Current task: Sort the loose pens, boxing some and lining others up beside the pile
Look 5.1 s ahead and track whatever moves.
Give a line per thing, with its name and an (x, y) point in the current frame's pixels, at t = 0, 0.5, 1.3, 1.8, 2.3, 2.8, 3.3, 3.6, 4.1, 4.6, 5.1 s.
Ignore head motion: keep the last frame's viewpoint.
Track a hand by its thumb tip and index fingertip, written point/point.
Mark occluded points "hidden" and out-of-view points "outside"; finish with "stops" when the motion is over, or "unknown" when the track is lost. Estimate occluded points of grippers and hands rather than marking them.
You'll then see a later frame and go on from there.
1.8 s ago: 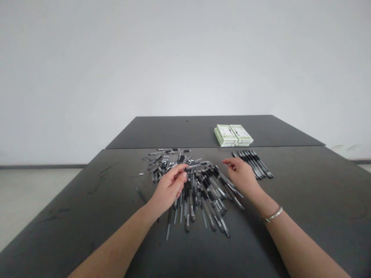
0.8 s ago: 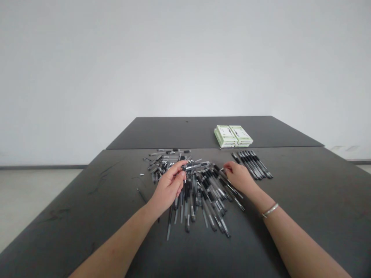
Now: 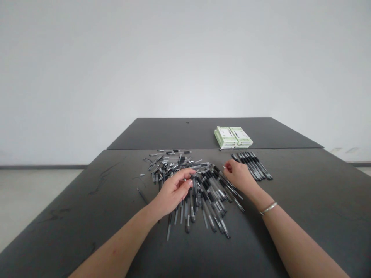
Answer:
black gel pen: (181, 184) (187, 185) (188, 188) stops
silver pen tip: (224, 167) (209, 174) (207, 182) (207, 184) (204, 185) (202, 185) (202, 186) hidden hidden hidden (201, 185)
left hand: (193, 181)/(196, 173) (197, 186)/(201, 180) (198, 190)/(205, 185) (195, 188)/(203, 183) (196, 188)/(203, 183) (197, 188)/(203, 182) (197, 189)/(203, 184) (196, 189)/(203, 184) (196, 189)/(203, 185) (196, 188)/(201, 183) (196, 187)/(198, 187)
right hand: (227, 169)/(224, 168) (212, 174)/(209, 174) (207, 184)/(204, 182) (207, 186)/(204, 184) (206, 186)/(203, 185) (205, 187)/(205, 190) (205, 187)/(209, 193) (204, 187)/(207, 192) (204, 187)/(206, 193) (205, 186)/(206, 190) (203, 185)/(207, 193)

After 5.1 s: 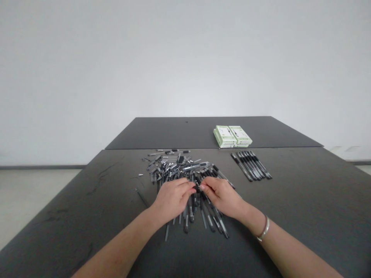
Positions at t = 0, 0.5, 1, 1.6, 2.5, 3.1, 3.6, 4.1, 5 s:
black gel pen: (184, 191) (175, 182) (176, 182) (176, 182) (179, 183) (180, 183) (181, 183) (182, 183) (188, 186)
left hand: (194, 188)/(196, 188) (181, 176)/(185, 172) (182, 175)/(185, 172) (183, 177)/(185, 172) (185, 177)/(188, 173) (187, 177)/(190, 174) (187, 177)/(191, 174) (187, 178)/(193, 174) (192, 186)/(199, 180)
right hand: (201, 185)/(205, 194) (219, 168)/(216, 170) (206, 189)/(204, 180) (210, 201)/(214, 199) (200, 204)/(198, 192) (197, 208)/(195, 197) (196, 209)/(194, 199) (196, 207)/(195, 205) (213, 170)/(212, 170)

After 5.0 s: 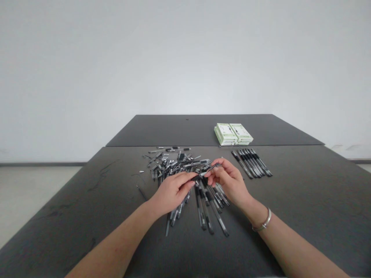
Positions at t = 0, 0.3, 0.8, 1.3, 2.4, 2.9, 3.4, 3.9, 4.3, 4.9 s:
black gel pen: (189, 181) (189, 181) (189, 181) (194, 180) (200, 173) (209, 170) (222, 161) (239, 161) stops
clear pen cap: (214, 167) (215, 166) (209, 171) (207, 174) (215, 166) (221, 162) (229, 150) (234, 154) stops
left hand: (193, 182)/(199, 176) (192, 181)/(198, 175) (193, 182)/(199, 176) (193, 183)/(199, 179) (191, 180)/(196, 175) (192, 180)/(197, 180) (190, 180)/(198, 179) (189, 183)/(198, 185) stops
right hand: (214, 166)/(213, 166) (217, 166)/(215, 164) (210, 173)/(208, 169) (205, 177)/(204, 174) (216, 166)/(214, 166) (211, 169)/(206, 168) (216, 162)/(215, 168) (235, 162)/(238, 165) (236, 165)/(240, 167) (241, 165)/(243, 165)

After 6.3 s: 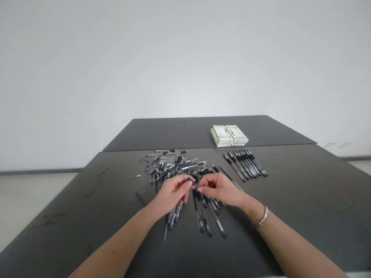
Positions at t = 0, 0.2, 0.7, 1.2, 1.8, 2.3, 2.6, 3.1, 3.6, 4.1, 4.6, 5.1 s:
clear pen barrel with black grip: (185, 188) (184, 186) (182, 185) (183, 187) (182, 186) (183, 187) (182, 187) (183, 188) (185, 188) (184, 187) (178, 179) (178, 179)
pen ink refill: hidden hidden (235, 184) (235, 184) (229, 173) (212, 168) (212, 168) (212, 168) (206, 176) (198, 177) hidden hidden
left hand: (194, 182)/(194, 186) (193, 180)/(193, 184) (191, 179)/(191, 187) (192, 181)/(191, 187) (189, 181)/(192, 187) (193, 186)/(197, 182) (194, 186)/(198, 182) (192, 187)/(198, 181) (193, 187)/(201, 180) (193, 186)/(201, 179) (184, 177)/(190, 168) (184, 176)/(189, 167)
right hand: (196, 190)/(201, 193) (202, 182)/(203, 186) (228, 170)/(229, 171) (229, 175)/(230, 176) (227, 170)/(227, 172) (218, 163)/(217, 162) (219, 162)/(218, 162) (216, 164)/(216, 163) (203, 179)/(203, 177) (204, 179)/(198, 173) (211, 172)/(207, 171) (198, 186)/(192, 186)

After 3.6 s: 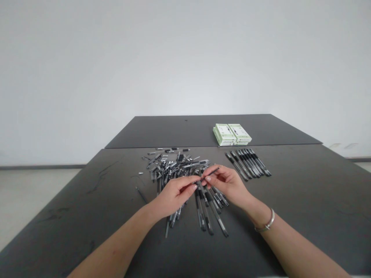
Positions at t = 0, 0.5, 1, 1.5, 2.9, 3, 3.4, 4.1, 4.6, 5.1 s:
clear pen barrel with black grip: (187, 187) (186, 186) (180, 178) (180, 178) (181, 180) (182, 180) (184, 184) (185, 186) stops
pen ink refill: (209, 175) (200, 176) hidden hidden hidden hidden hidden hidden hidden hidden
silver pen tip: hidden hidden hidden hidden (198, 180) (199, 178) (206, 173) (205, 178) stops
left hand: (196, 186)/(203, 180) (195, 185)/(203, 178) (186, 176)/(192, 167) (186, 175)/(191, 165) (187, 176)/(194, 167) (188, 177)/(195, 169) (192, 184)/(200, 176) (194, 186)/(201, 181) stops
right hand: (206, 178)/(205, 177) (206, 178)/(201, 172) (213, 171)/(209, 170) (200, 185)/(194, 185) (200, 183)/(198, 183) (200, 182)/(199, 180) (206, 175)/(205, 171) (205, 181)/(201, 178) (206, 179)/(203, 177) (207, 178)/(204, 177)

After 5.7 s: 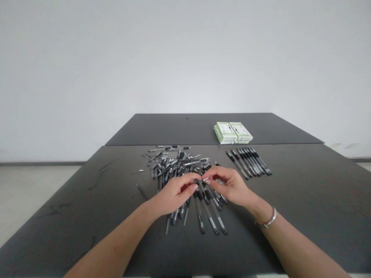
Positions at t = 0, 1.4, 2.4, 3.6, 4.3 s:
left hand: (197, 186)/(202, 182) (197, 188)/(202, 185) (198, 189)/(201, 189) (192, 181)/(195, 180) (191, 181)/(193, 181)
right hand: (207, 181)/(203, 180) (205, 186)/(202, 182) (203, 184)/(205, 189) (207, 179)/(208, 185) (205, 178)/(208, 186)

